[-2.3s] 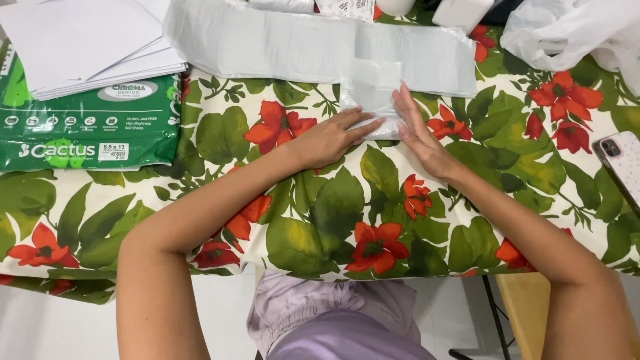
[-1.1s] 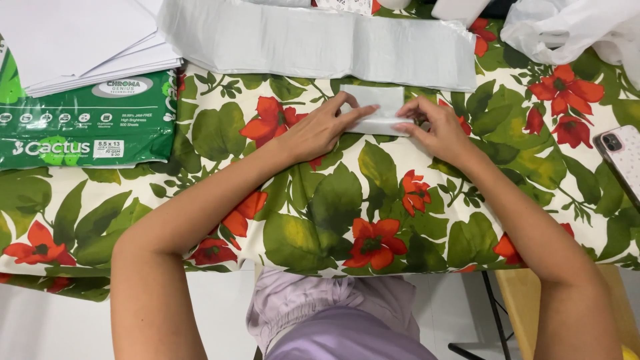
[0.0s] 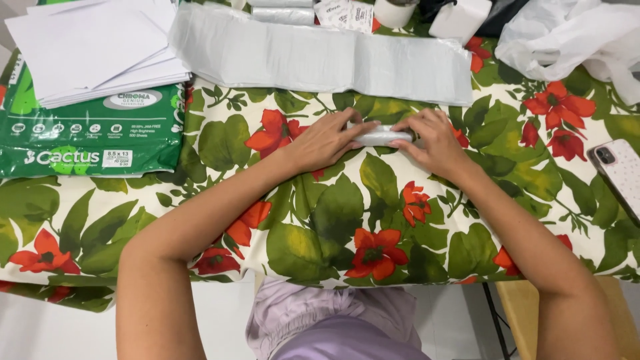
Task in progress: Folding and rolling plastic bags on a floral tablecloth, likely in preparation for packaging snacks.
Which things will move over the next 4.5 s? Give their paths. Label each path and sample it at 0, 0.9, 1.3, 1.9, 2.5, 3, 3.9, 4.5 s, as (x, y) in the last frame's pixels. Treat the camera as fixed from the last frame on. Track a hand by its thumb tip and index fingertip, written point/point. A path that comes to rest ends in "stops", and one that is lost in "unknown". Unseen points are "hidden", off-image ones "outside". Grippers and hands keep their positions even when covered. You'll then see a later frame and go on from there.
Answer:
small rolled translucent plastic bag: (382, 136) (380, 139) (392, 122) (393, 122) outside outside outside outside
left hand: (360, 143)/(374, 127) (359, 147)/(370, 125) (374, 124)/(375, 104) (374, 120)/(381, 113) outside outside outside (326, 98)/(328, 76)
right hand: (391, 143)/(395, 130) (397, 154)/(388, 124) (407, 138)/(406, 107) (414, 136)/(404, 117) (414, 140)/(403, 121) (412, 142)/(399, 129) (436, 113)/(447, 75) (443, 104)/(442, 103)

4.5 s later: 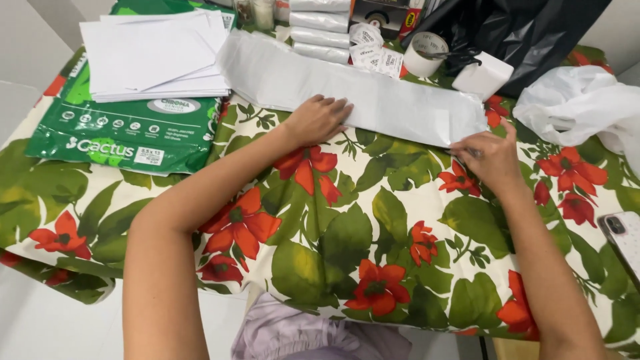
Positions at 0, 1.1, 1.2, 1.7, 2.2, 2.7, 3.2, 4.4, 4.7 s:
long translucent plastic bag: (360, 100) (404, 164) (397, 167) (378, 167) (377, 152) (381, 143) (380, 142) (382, 134) (383, 136)
left hand: (346, 128)/(351, 109) (382, 39)/(414, 25) (385, 47)/(415, 32) (373, 91)/(384, 64) (343, 145)/(361, 120) (362, 226)/(373, 193) (363, 216)/(359, 212) (361, 175)/(363, 172) (355, 186)/(367, 172)
right hand: (456, 150)/(455, 148) (408, 272)/(382, 269) (394, 280)/(369, 274) (377, 273)/(366, 272) (380, 160)/(357, 145) (391, 232)/(388, 211) (405, 224)/(400, 218) (406, 186)/(404, 182) (402, 190)/(402, 182)

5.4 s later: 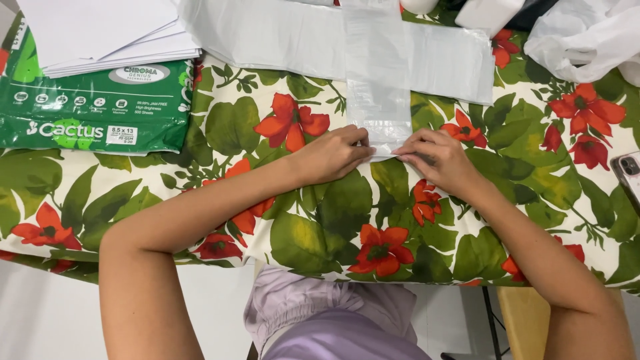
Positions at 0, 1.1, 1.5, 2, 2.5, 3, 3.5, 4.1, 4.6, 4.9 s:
left hand: (367, 159)/(368, 155) (368, 156)/(364, 159) (364, 154)/(364, 156) (354, 153)/(372, 156) (365, 171)/(367, 163) (366, 156)/(366, 155) (356, 154)/(374, 158) (368, 155)/(370, 154) (362, 152)/(374, 154) (360, 151)/(373, 152)
right hand: (401, 158)/(398, 155) (401, 162)/(399, 159) (405, 158)/(403, 157) (406, 159)/(408, 156) (397, 172)/(397, 159) (394, 162)/(394, 157) (398, 156)/(398, 150) (401, 155)/(394, 147) (404, 154)/(400, 146) (399, 158)/(396, 153)

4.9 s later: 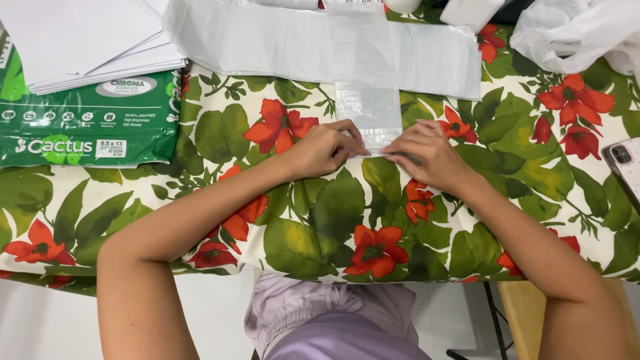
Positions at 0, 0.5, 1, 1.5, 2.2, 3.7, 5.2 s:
left hand: (352, 153)/(365, 153) (361, 154)/(360, 154) (356, 147)/(359, 146) (356, 154)/(360, 149) (354, 149)/(364, 148) (355, 138)/(363, 137) (352, 133)/(363, 133)
right hand: (391, 158)/(388, 153) (390, 152)/(384, 150) (392, 148)/(386, 141) (385, 150)/(381, 147) (387, 147)/(387, 142) (391, 142)/(389, 138) (385, 136)/(384, 133)

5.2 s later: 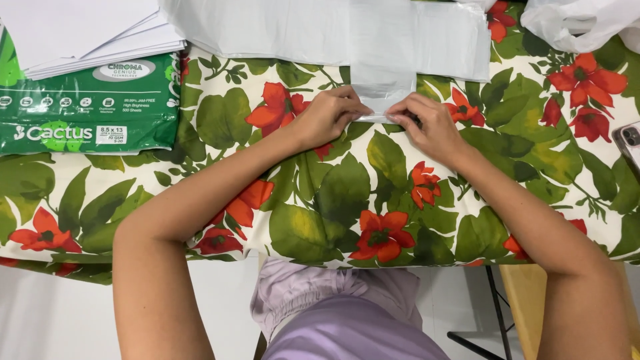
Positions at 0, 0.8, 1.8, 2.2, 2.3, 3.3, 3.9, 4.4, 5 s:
left hand: (357, 115)/(369, 114) (356, 117)/(370, 116) (358, 110)/(370, 109) (352, 104)/(359, 97) (348, 97)/(361, 95) (364, 107)/(371, 106) (363, 105)/(373, 104) (365, 111)/(372, 105) (357, 99)/(372, 101)
right hand: (391, 118)/(389, 115) (394, 115)/(392, 109) (397, 110)/(392, 105) (396, 108)/(399, 102) (396, 108)/(399, 102) (393, 108)/(394, 99) (391, 106)/(392, 96) (389, 111)/(393, 101) (396, 97)/(397, 87)

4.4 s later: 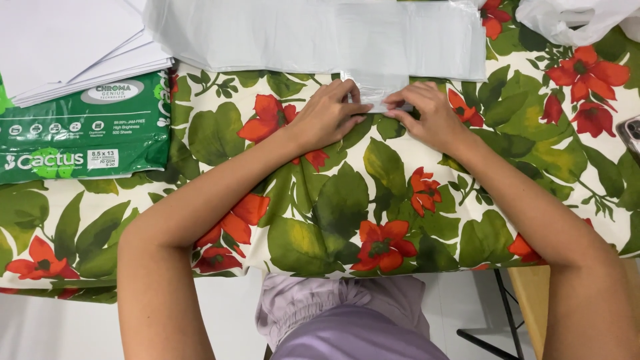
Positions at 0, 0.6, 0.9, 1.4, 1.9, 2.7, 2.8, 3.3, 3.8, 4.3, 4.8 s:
left hand: (359, 118)/(366, 111) (350, 106)/(365, 107) (356, 112)/(367, 105) (352, 105)/(364, 103) (355, 109)/(361, 106) (359, 116)/(363, 103) (359, 115)/(362, 101) (350, 103)/(363, 102) (357, 113)/(363, 105) (351, 105)/(363, 105) (354, 105)/(364, 103)
right hand: (384, 117)/(387, 107) (390, 102)/(391, 92) (387, 108)/(386, 100) (391, 103)/(392, 90) (388, 107)/(387, 95) (388, 108)/(387, 92) (388, 107)/(387, 91) (392, 104)/(394, 92) stops

